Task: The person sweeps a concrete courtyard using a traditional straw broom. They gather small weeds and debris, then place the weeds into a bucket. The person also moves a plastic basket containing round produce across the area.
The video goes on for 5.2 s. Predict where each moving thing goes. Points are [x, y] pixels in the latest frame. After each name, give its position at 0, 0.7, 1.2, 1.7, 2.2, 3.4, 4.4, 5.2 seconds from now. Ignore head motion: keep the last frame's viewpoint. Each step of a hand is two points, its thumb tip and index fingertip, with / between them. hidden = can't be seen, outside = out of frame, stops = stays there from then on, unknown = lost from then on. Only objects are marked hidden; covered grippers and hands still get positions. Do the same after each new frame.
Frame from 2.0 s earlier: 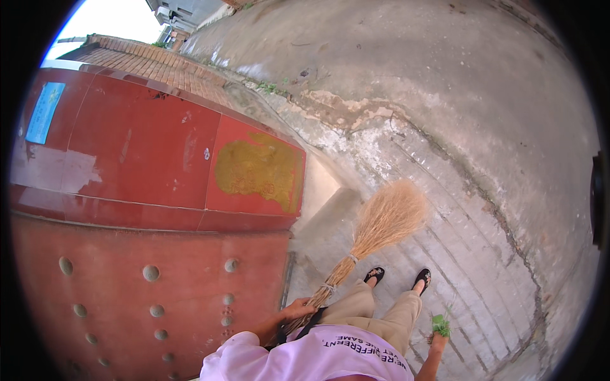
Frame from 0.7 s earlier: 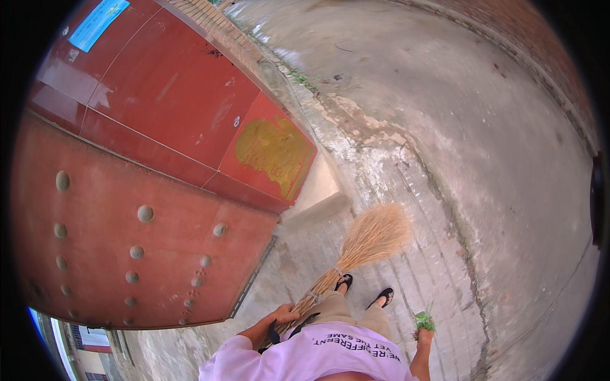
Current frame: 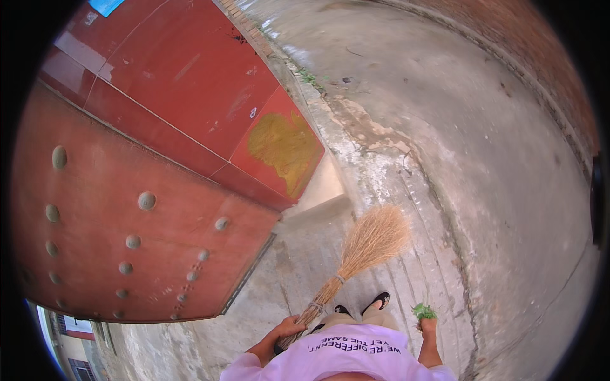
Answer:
straw broom: [347, 269] [298, 309] [261, 333] [220, 374] outside outside outside outside
bunch of green weeds: [423, 312] [387, 288] [356, 293] [330, 265] [276, 282] [189, 330] [168, 359] outside
left hand: [305, 328]/[304, 323] [282, 356]/[283, 352] [258, 374]/[259, 372] outside outside outside outside outside
right hand: [421, 318]/[421, 315] [390, 293]/[389, 293] [359, 299]/[358, 298] [334, 270]/[333, 269] [281, 285]/[280, 284] [190, 330]/[190, 330] [169, 359]/[169, 359] outside

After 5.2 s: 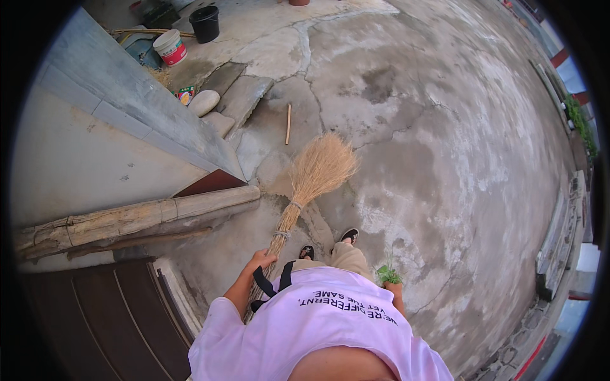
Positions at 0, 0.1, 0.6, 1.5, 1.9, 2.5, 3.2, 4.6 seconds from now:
straw broom: [298, 203] [305, 185] [318, 126] [289, 50] [275, 41] [248, 23] [226, 15] [198, 18]
bunch of green weeds: [388, 274] [397, 262] [421, 173] [408, 76] [360, 29] [337, 12] outside outside
left hand: [277, 257]/[275, 256] [284, 240]/[281, 240] [311, 176]/[308, 178] [305, 69]/[304, 76] [297, 51]/[297, 56] [267, 26]/[269, 31] [245, 9]/[247, 12] [218, 3]/[221, 5]
right hand: [387, 282]/[387, 281] [396, 267]/[395, 264] [420, 179]/[419, 177] [409, 79]/[407, 78] [363, 32]/[363, 31] [338, 13]/[338, 14] outside outside

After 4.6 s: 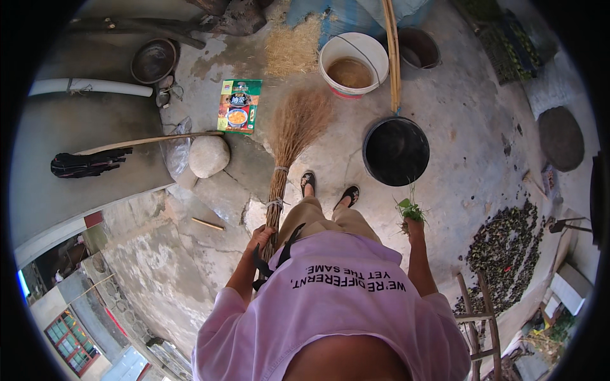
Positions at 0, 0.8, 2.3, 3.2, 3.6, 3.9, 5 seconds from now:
straw broom: [282, 168] [251, 161] [269, 166] [281, 159] [273, 163] [277, 164] [274, 171]
bunch of green weeds: [411, 211] hidden [394, 218] [396, 224] [400, 210] [400, 195] [399, 173]
black plastic bucket: [396, 151] [396, 151] [396, 151] [396, 151] [396, 151] [396, 151] [387, 139]
left hand: [273, 228]/[276, 229] [259, 209]/[261, 210] [258, 200]/[258, 205] [264, 187]/[261, 191] [245, 211]/[242, 217] [253, 218]/[249, 222] [262, 230]/[261, 231]
right hand: [405, 217]/[406, 218] [386, 187]/[387, 187] [389, 221]/[388, 223] [389, 223]/[387, 228] [395, 208]/[393, 213] [398, 194]/[393, 197] [390, 173]/[391, 174]

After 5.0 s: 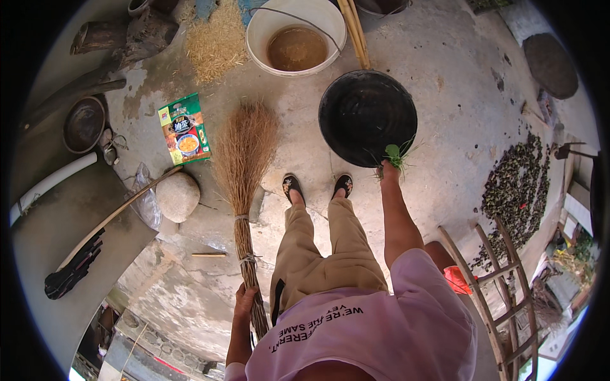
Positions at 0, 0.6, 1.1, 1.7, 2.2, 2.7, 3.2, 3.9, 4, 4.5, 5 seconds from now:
straw broom: [242, 211] [235, 217] [216, 227] [218, 231] [222, 230] [226, 240] [229, 236] [216, 235] [217, 237] [233, 282] [253, 335]
bunch of green weeds: [393, 157] [355, 164] [315, 149] [310, 152] [349, 147] [343, 128] [349, 140] [419, 168] [415, 165] [345, 147] [228, 236]
black plastic bucket: [368, 118] [329, 126] [282, 123] stops
left hand: [256, 288]/[256, 286] [246, 296]/[246, 296] [236, 305]/[237, 308] [232, 302]/[233, 307] [238, 300]/[239, 306] [250, 296]/[248, 298] [248, 296]/[249, 301] [244, 293]/[248, 292] [249, 294]/[253, 291] [287, 316]/[290, 306] [302, 345]/[302, 336]
right hand: [382, 160]/[384, 161] [343, 168]/[344, 170] [308, 153]/[311, 152] [305, 154]/[307, 154] [341, 150]/[341, 153] [334, 131]/[337, 133] [340, 144]/[340, 146] [411, 172]/[414, 173] [403, 171]/[406, 172] [348, 162]/[345, 163] [238, 241]/[242, 240]

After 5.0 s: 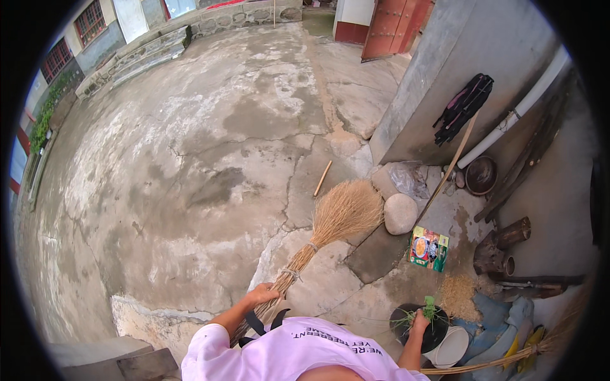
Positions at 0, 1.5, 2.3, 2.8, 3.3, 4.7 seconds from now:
straw broom: [316, 243] [179, 204] [164, 173] [144, 182] [137, 196] [205, 308]
bunch of green weeds: [428, 310] [312, 167] hidden hidden [196, 133] [118, 291]
left hand: [279, 294]/[279, 291] [192, 245]/[195, 248] [177, 207]/[179, 210] [162, 205]/[163, 208] [159, 203]/[162, 208] [196, 260]/[203, 259]
right hand: [419, 309]/[418, 312] [315, 174]/[316, 174] [263, 150]/[266, 150] [220, 136]/[223, 135] [198, 133]/[200, 132] [124, 295]/[123, 292]

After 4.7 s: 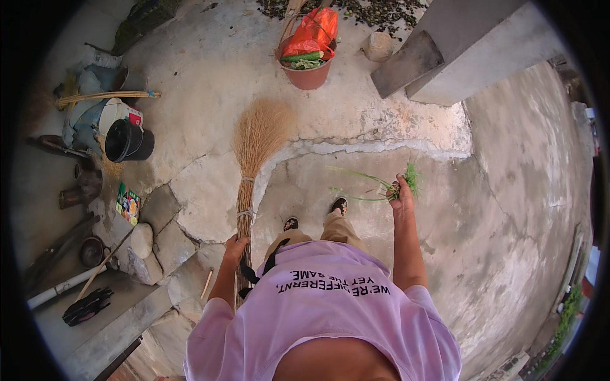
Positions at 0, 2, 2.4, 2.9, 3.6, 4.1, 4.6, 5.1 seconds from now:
straw broom: [249, 177] [257, 132] stops
bunch of green weeds: [406, 181] [290, 51] stops
long green aloe-like leaf: hidden [323, 14] [321, 19] [330, 19] [344, 20] [348, 25] [342, 23] [360, 15]
left hand: [247, 240]/[246, 239] [285, 159]/[288, 165] [283, 157]/[285, 164] [281, 162]/[284, 168] [280, 159]/[283, 167] [281, 160]/[283, 167] [280, 156]/[283, 161] [279, 162]/[282, 168]
right hand: [397, 174]/[399, 180] [326, 12]/[327, 9] [325, 15]/[325, 14] outside [368, 18]/[367, 14] [372, 20]/[370, 18] [327, 26]/[327, 23] [352, 11]/[354, 17]

